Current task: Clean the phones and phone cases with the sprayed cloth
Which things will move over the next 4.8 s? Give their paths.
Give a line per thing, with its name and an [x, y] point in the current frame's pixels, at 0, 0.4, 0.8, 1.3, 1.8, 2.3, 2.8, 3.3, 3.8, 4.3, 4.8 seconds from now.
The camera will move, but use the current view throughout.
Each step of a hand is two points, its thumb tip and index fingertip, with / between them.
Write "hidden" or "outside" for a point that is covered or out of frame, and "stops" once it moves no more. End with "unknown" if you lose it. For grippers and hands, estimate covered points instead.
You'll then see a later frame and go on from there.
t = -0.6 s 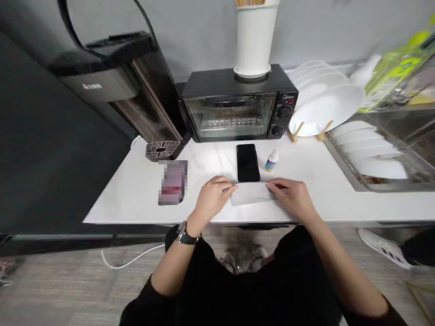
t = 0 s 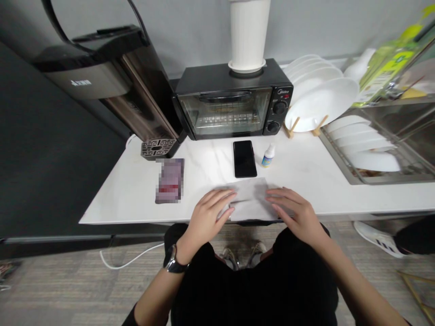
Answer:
small white spray bottle with blue label: [268, 157] [268, 157] [268, 157] [268, 157] [268, 157] [253, 204] [287, 242] [291, 260] [282, 226] [264, 214] [261, 189]
left hand: [233, 211]/[238, 196] [238, 212]/[240, 192] [234, 207]/[236, 186] [235, 209]/[237, 185] [240, 216]/[244, 189] [239, 220]/[236, 189] [234, 241]/[224, 252] [233, 198]/[238, 208] [215, 174]/[217, 182] stops
right hand: [273, 208]/[264, 201] [255, 194]/[250, 179] [258, 205]/[253, 185] [258, 207]/[255, 179] [273, 171]/[275, 166] [253, 209]/[247, 199] [289, 249]/[283, 236] [287, 236]/[270, 228] [285, 219]/[271, 198] [269, 201]/[253, 184] [256, 193]/[248, 183]

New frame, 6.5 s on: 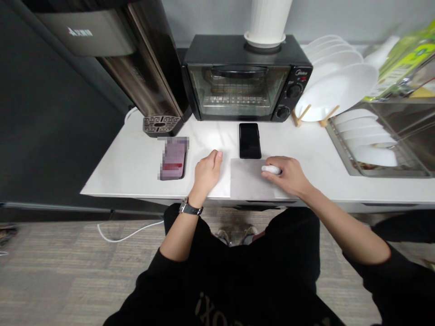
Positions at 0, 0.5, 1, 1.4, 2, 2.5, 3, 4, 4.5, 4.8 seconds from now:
small white spray bottle with blue label: [273, 169] [282, 165] [268, 169] [266, 168] [265, 173] [276, 187] [311, 151] [311, 133] stops
left hand: [220, 153]/[221, 163] [221, 153]/[221, 163] [221, 153]/[221, 162] [221, 153]/[222, 163] [235, 164]/[228, 170] [283, 183]/[260, 193] [253, 158]/[246, 153] [243, 156]/[241, 136] [247, 154]/[247, 132] [250, 154]/[251, 130]
right hand: [260, 171]/[270, 175] [277, 144]/[280, 171] [258, 169]/[264, 176] [258, 166]/[260, 169] [252, 179]/[258, 161] [258, 192]/[264, 183] [324, 131]/[303, 139] [264, 137]/[262, 132] [274, 117]/[253, 132] [271, 120]/[258, 131]

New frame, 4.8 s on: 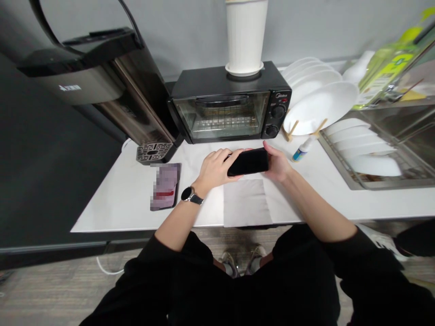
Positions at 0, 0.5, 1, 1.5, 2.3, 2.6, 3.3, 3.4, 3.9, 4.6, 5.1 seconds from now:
light grey cleaning cloth: [246, 202] [246, 202] [246, 202] [246, 202] [246, 202] [246, 202] [246, 202] [246, 202] [251, 201] [252, 192] [260, 188]
black smartphone: [248, 162] [242, 152] [244, 152] [244, 151] [229, 142] [239, 159] [235, 171] stops
translucent grey phone case with black rim: hidden hidden hidden hidden [264, 176] [258, 172] [248, 170] [247, 168] [220, 199] [244, 197] [247, 197]
left hand: [243, 175]/[241, 151] [240, 166]/[232, 140] [243, 168]/[235, 139] [244, 167]/[239, 139] [232, 158]/[223, 133] [237, 171]/[235, 146] [228, 162]/[231, 148] [239, 181]/[232, 151] [217, 214]/[206, 188] [239, 213]/[234, 185] [243, 215]/[236, 182]
right hand: [260, 141]/[248, 152] [259, 141]/[253, 143] [259, 141]/[253, 145] [257, 143]/[254, 145] [260, 144]/[264, 152] [262, 141]/[264, 150] [262, 147]/[259, 152] [263, 149]/[259, 153] [263, 194]/[263, 193] [238, 209]/[243, 191] [244, 208]/[252, 188]

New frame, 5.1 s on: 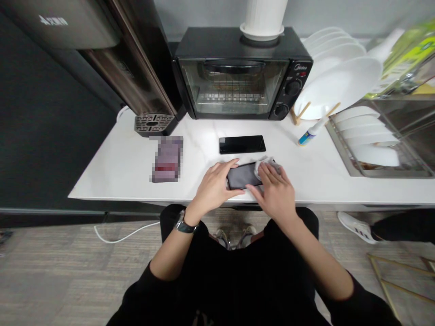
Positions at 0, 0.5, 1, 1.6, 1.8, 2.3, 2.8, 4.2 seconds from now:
light grey cleaning cloth: [264, 168] [269, 165] [270, 166] [263, 165] [237, 175] [236, 175] [241, 173] [270, 172]
right hand: [246, 186]/[255, 168] [252, 181]/[260, 167] [260, 179]/[266, 167] [250, 180]/[257, 167] [222, 199]/[228, 181] [221, 196]/[227, 181] [228, 192]/[234, 175] [265, 186]/[263, 177]

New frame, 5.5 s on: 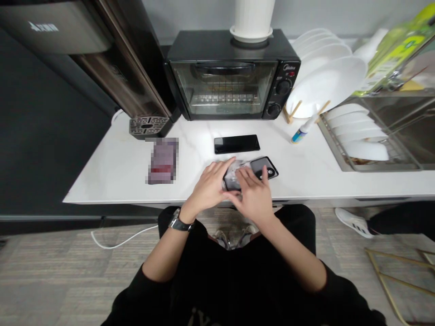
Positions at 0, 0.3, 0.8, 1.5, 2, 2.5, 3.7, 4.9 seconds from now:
light grey cleaning cloth: [239, 170] [255, 170] [250, 174] [255, 168] [251, 169] [259, 166] [232, 177] [234, 178]
right hand: [223, 193]/[233, 174] [253, 187]/[254, 174] [250, 192]/[249, 178] [244, 186]/[253, 169] [239, 183]/[249, 167] [248, 182]/[255, 166] [221, 200]/[228, 181] [228, 201]/[231, 185]

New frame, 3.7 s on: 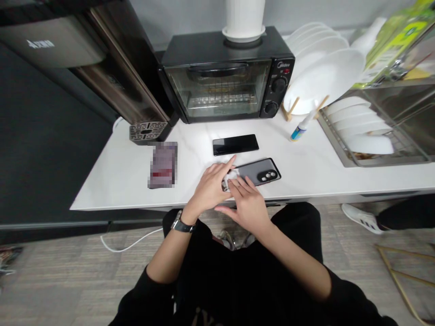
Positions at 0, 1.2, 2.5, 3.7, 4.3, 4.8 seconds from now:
light grey cleaning cloth: [232, 178] [234, 180] [261, 167] [257, 173] [254, 177] [260, 173]
right hand: [221, 202]/[228, 182] [228, 202]/[231, 186] [258, 185]/[263, 171] [258, 185]/[261, 172] [251, 192]/[257, 174] [256, 186]/[261, 170]

